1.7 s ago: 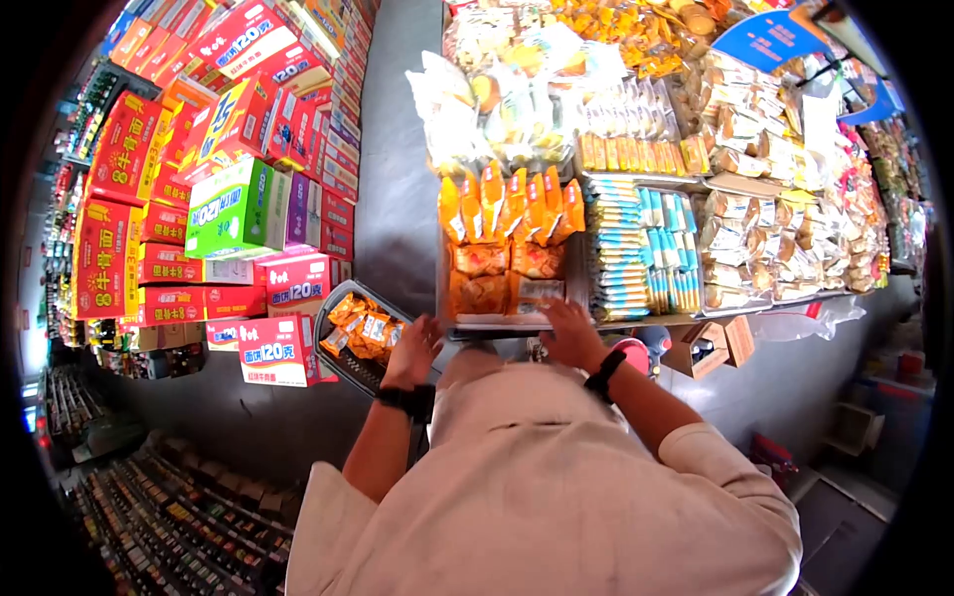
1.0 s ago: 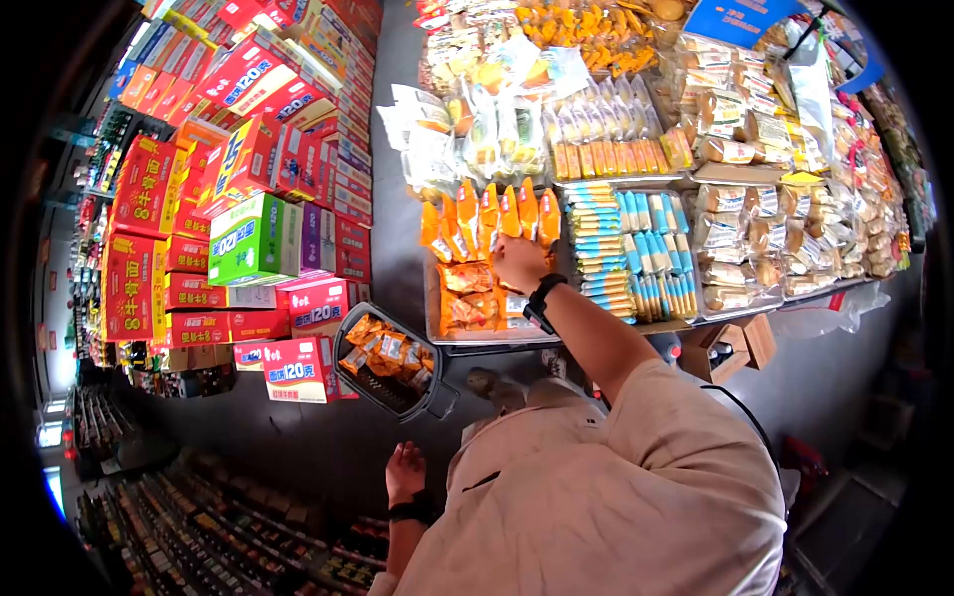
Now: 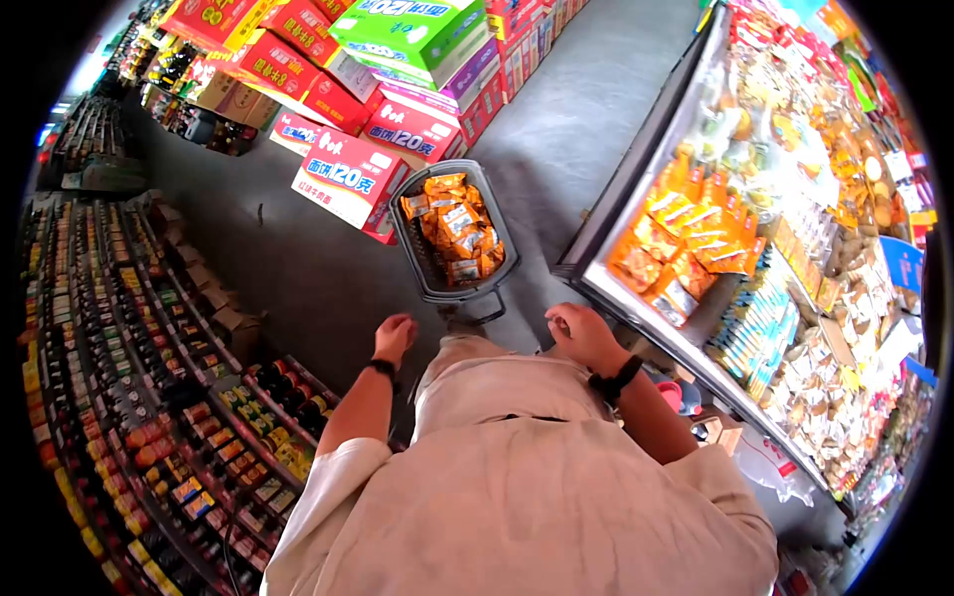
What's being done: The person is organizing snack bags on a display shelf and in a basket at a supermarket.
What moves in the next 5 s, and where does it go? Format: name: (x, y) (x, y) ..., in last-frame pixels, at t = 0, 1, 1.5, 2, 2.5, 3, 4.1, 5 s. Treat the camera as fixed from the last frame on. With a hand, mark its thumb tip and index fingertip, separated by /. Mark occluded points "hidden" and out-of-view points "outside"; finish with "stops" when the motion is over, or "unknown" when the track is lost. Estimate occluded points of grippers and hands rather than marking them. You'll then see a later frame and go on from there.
orange snack bag: hidden (481, 256) (447, 260) (429, 266) (399, 281) (337, 247) (524, 365) (657, 263)
orange snack bag: hidden (440, 252) (440, 252) (464, 272) (442, 258) (382, 254) (556, 364) (712, 284)
left hand: (408, 317)/(410, 312) (430, 282)/(426, 268) (448, 261)/(436, 248) (425, 264)/(426, 268) (384, 281)/(389, 283) (316, 246)/(326, 239) (534, 351)/(553, 339) (678, 246)/(681, 252)
right hand: (557, 318)/(555, 311) (486, 255)/(484, 254) (458, 253)/(459, 255) (467, 272)/(472, 260) (440, 262)/(448, 253) (369, 261)/(375, 236) (549, 390)/(551, 346) (723, 281)/(732, 273)

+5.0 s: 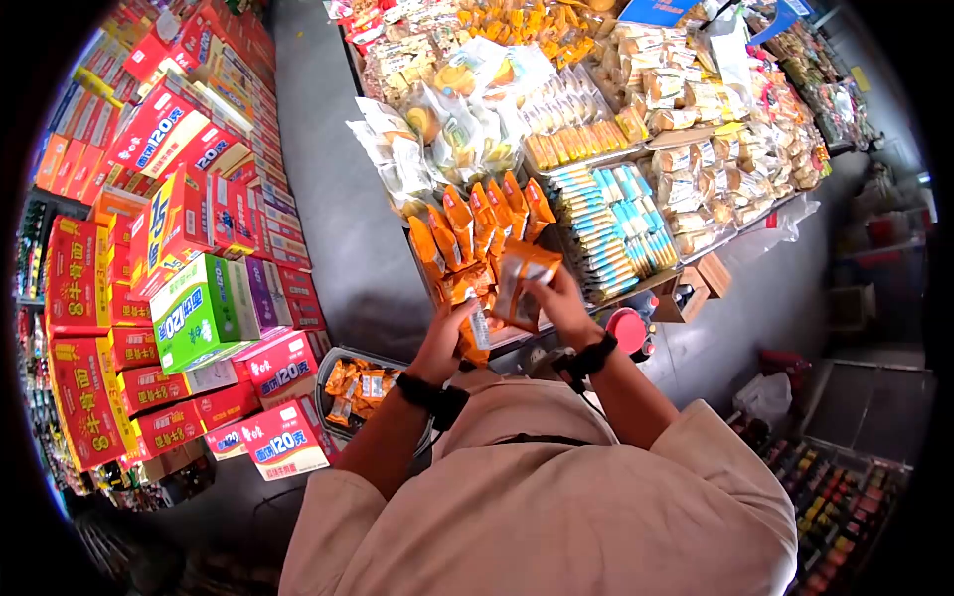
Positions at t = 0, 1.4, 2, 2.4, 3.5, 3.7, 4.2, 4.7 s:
orange snack bag: (471, 328) (544, 278) (500, 286) (508, 296) (532, 250) stops
orange snack bag: (523, 285) (547, 233) (548, 244) (559, 245) (562, 240) (568, 237) (556, 235) (556, 245)
left hand: (469, 301)/(479, 294) (536, 256)/(544, 256) (487, 263)/(504, 262) (479, 271)/(515, 263) (535, 271)/(512, 243) (535, 269)/(514, 236) (542, 278)/(519, 239) (534, 250)/(523, 238)
right hand: (525, 277)/(527, 258) (565, 230)/(558, 207) (553, 231)/(567, 219) (564, 257)/(559, 230) (591, 270)/(586, 248) (572, 252)/(573, 223) (562, 235)/(561, 212) (609, 273)/(608, 253)

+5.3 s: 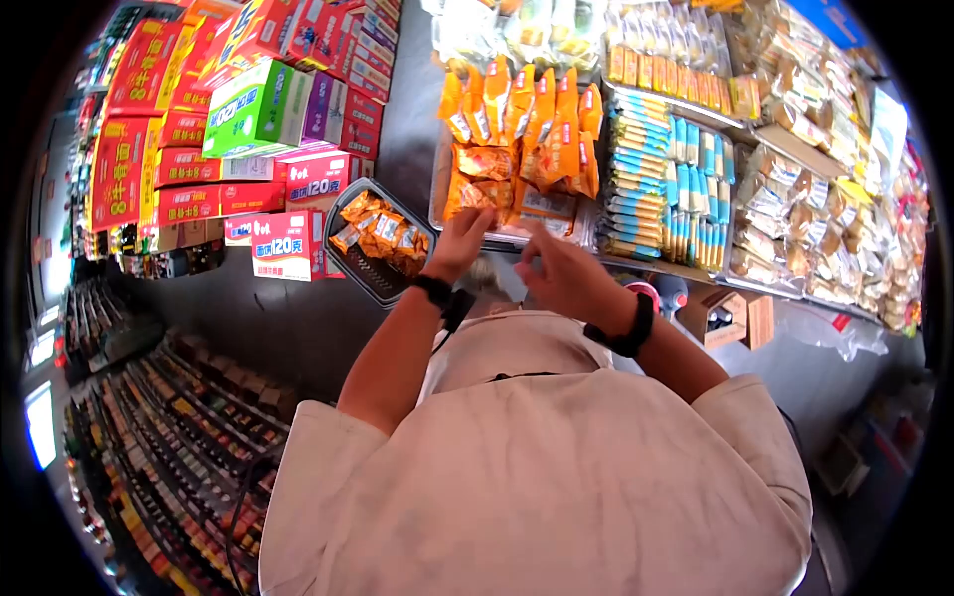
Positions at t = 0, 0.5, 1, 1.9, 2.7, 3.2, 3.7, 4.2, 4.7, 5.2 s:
orange snack bag: hidden hidden hidden (373, 230) (360, 262) (360, 280) (353, 285) (321, 277) (285, 339) (331, 372)
orange snack bag: hidden hidden hidden hidden hidden (353, 211) (346, 247) (295, 246) (248, 316) (305, 338)
left hand: (485, 210)/(492, 222) (374, 371)/(374, 386) (354, 369)/(358, 374) (363, 277)/(364, 278) (362, 256)/(374, 257) (357, 270)/(363, 268) (350, 276)/(356, 272) (315, 253)/(330, 241) (263, 313)/(286, 289) (303, 352)/(327, 329)
right hand: (522, 269)/(518, 228) (383, 367)/(370, 326) (332, 346)/(323, 324) (380, 241)/(384, 239) (356, 259)/(360, 253) (353, 212)/(353, 205) (351, 245)/(355, 244) (307, 247)/(312, 240) (244, 301)/(238, 275) (290, 337)/(307, 309)

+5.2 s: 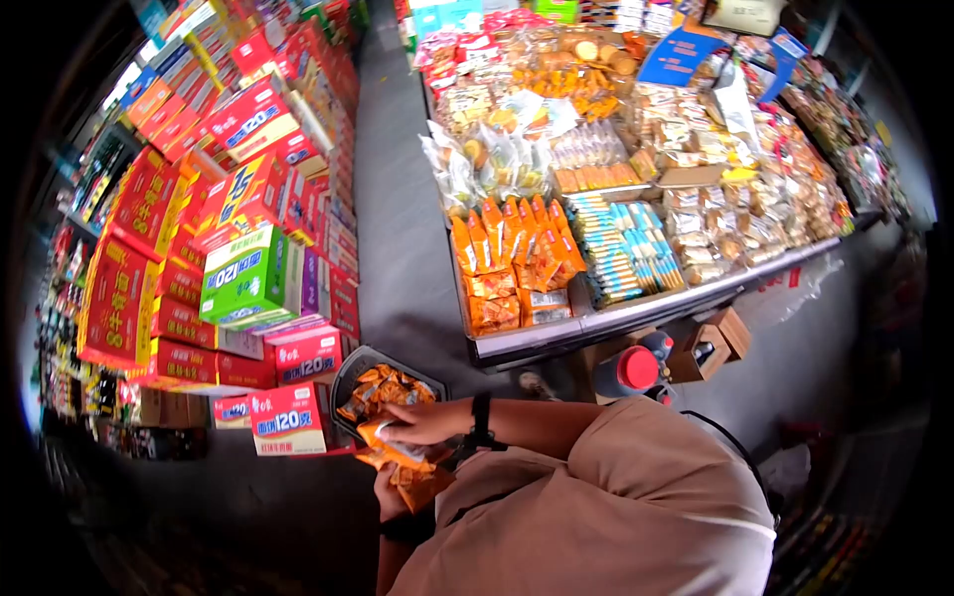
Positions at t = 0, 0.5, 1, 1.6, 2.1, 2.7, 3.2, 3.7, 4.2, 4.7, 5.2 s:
orange snack bag: (417, 483) (515, 342) (518, 318) (475, 304) (466, 303) (481, 316) (494, 341) (516, 281) (500, 280) (494, 288) (488, 255)
orange snack bag: (391, 443) (537, 305) (577, 284) (613, 287) (609, 317) (604, 283) (587, 284) (625, 276) (613, 298) (603, 304) (612, 290)
left hand: (384, 466)/(401, 442) (505, 320)/(517, 319) (503, 289)/(521, 296) (462, 277)/(479, 280) (450, 278)/(466, 277) (455, 290)/(470, 285) (465, 322)/(479, 313) (515, 261)/(521, 265) (507, 270)/(506, 264) (500, 279)/(490, 277) (504, 266)/(494, 252)
right hand: (380, 436)/(382, 420) (532, 319)/(518, 296) (571, 281)/(564, 264) (612, 277)/(613, 266) (609, 305)/(613, 294) (604, 272)/(595, 256) (590, 278)/(573, 263) (627, 270)/(617, 252) (616, 292)/(614, 275) (605, 299)/(605, 281) (617, 292)/(612, 270)

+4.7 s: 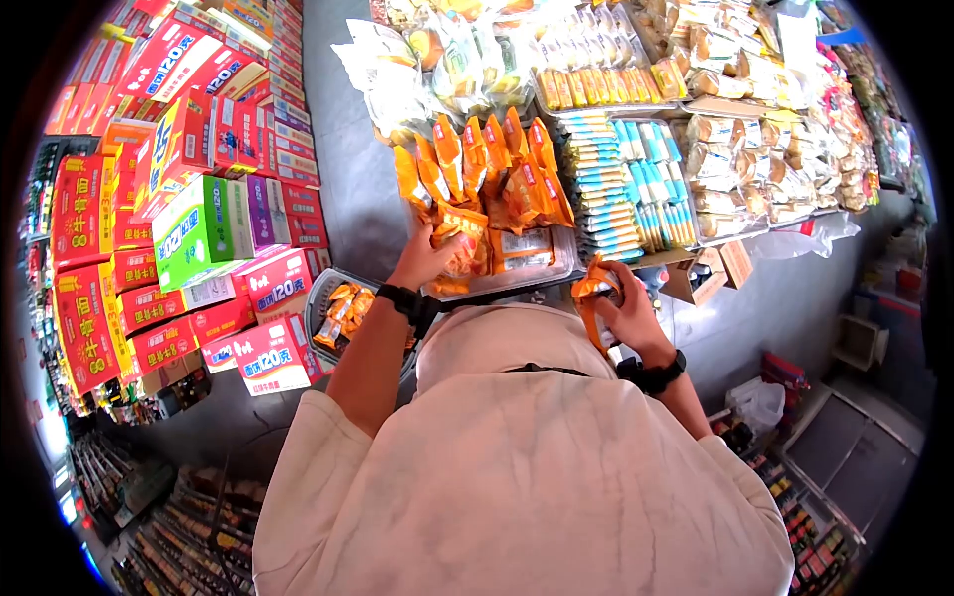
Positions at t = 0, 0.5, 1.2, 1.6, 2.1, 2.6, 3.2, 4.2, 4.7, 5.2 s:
orange snack bag: (458, 240) (450, 208) (510, 200) (510, 192) (509, 191) (511, 199) stops
orange snack bag: (593, 298) (607, 282) (643, 295) (656, 290) (650, 290) (575, 250) (465, 281) (432, 210) (483, 191) (479, 199)
left hand: (464, 236)/(453, 225) (467, 225)/(455, 203) (495, 197)/(484, 175) (511, 191)/(497, 184) (505, 183)/(497, 173) (484, 221)/(499, 211) (441, 256)/(462, 262) (451, 221)/(441, 213) (499, 227)/(466, 187) (484, 258)/(452, 233)
right hand: (597, 296)/(601, 263) (615, 289)/(614, 250) (652, 300)/(650, 262) (663, 292)/(665, 255) (657, 292)/(656, 253) (570, 266)/(577, 199) (471, 310)/(457, 239) (511, 270)/(505, 253) (577, 262)/(569, 255) (560, 265)/(548, 258)

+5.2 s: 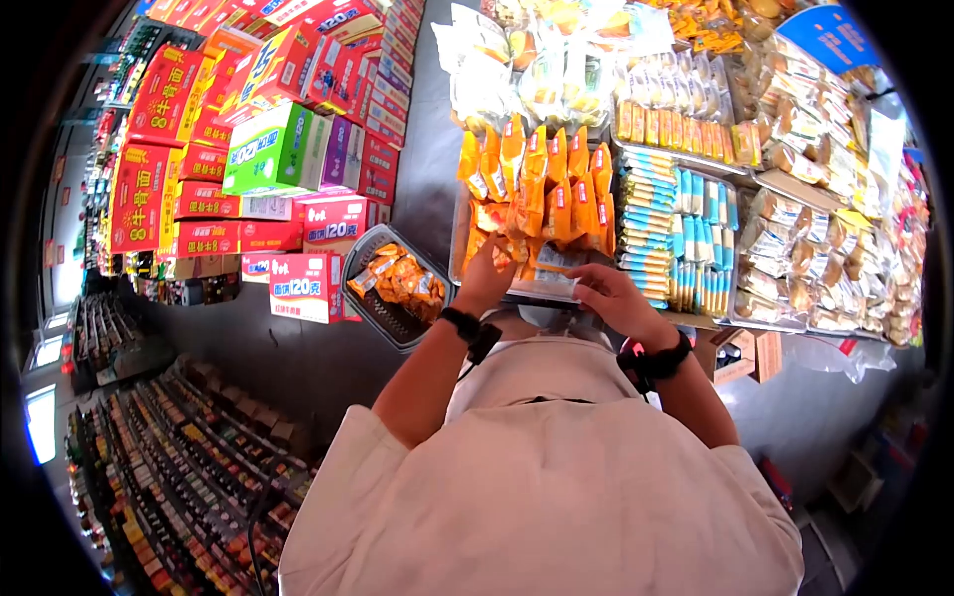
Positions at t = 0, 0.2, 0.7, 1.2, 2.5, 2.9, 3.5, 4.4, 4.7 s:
orange snack bag: hidden hidden hidden hidden (351, 317) (351, 359) (290, 366) (427, 280) (452, 246)
orange snack bag: hidden hidden hidden hidden (354, 283) (354, 300) (294, 348) (452, 237) (482, 218)
left hand: (515, 259)/(494, 227) (487, 286)/(481, 270) (389, 338)/(399, 334) (316, 357)/(335, 353) (350, 318)/(350, 316) (350, 359)/(351, 358) (277, 354)/(294, 344) (404, 249)/(430, 238) (434, 219)/(463, 210)
right hand: (575, 287)/(568, 277) (529, 293)/(525, 287) (401, 351)/(404, 347) (367, 347)/(370, 344) (361, 276)/(360, 268) (362, 298)/(351, 289) (301, 330)/(295, 331) (445, 252)/(448, 241) (438, 259)/(452, 203)

